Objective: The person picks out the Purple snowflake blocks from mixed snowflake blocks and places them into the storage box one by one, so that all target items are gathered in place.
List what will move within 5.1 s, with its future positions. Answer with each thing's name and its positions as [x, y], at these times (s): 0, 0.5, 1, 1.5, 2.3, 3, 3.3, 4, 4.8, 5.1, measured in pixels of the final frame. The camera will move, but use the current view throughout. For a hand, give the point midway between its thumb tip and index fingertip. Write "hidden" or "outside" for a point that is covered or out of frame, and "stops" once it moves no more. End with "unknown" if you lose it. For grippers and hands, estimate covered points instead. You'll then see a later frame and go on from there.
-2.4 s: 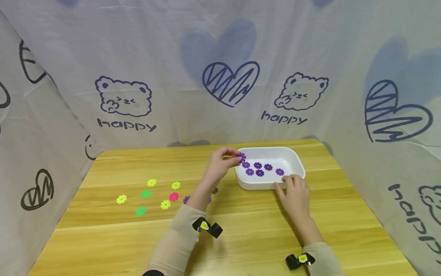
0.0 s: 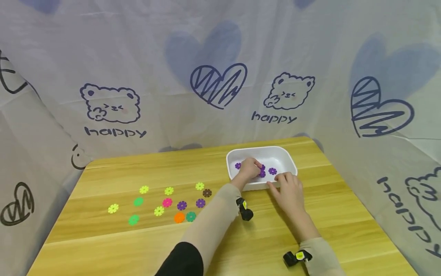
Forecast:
purple snowflake block: [182, 205] [182, 205] [182, 205] [182, 205] [182, 205] [182, 205] [180, 205] [183, 197] [216, 181] [228, 172]
left hand: [256, 169] [255, 164] [241, 166] [209, 181] [184, 199] [185, 200] [184, 200] [185, 192] [215, 177] [226, 170]

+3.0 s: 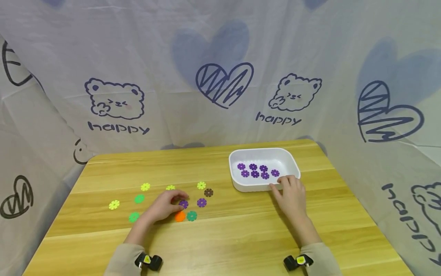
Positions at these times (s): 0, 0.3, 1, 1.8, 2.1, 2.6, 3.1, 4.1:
purple snowflake block: [183, 204] [182, 203] [185, 196] [218, 181] [231, 172] [245, 163] [261, 158] [270, 162]
left hand: [187, 199] [186, 199] [187, 191] [218, 177] [229, 170] [243, 162] [258, 158] [266, 161]

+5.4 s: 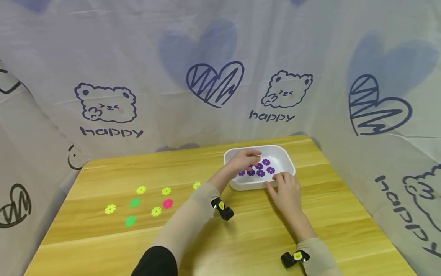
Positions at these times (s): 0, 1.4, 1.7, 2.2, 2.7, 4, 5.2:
purple snowflake block: [198, 203] [198, 203] [198, 203] [198, 202] [197, 203] [220, 176] [247, 177]
left hand: [257, 155] [196, 186] [196, 191] [200, 198] [200, 199] [219, 172] [243, 171]

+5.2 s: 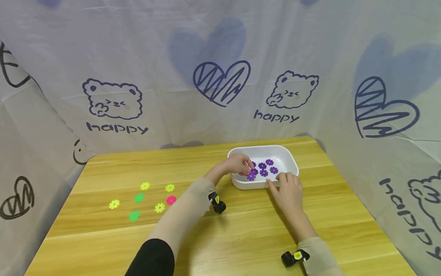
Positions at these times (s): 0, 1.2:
left hand: [246, 170] [244, 160]

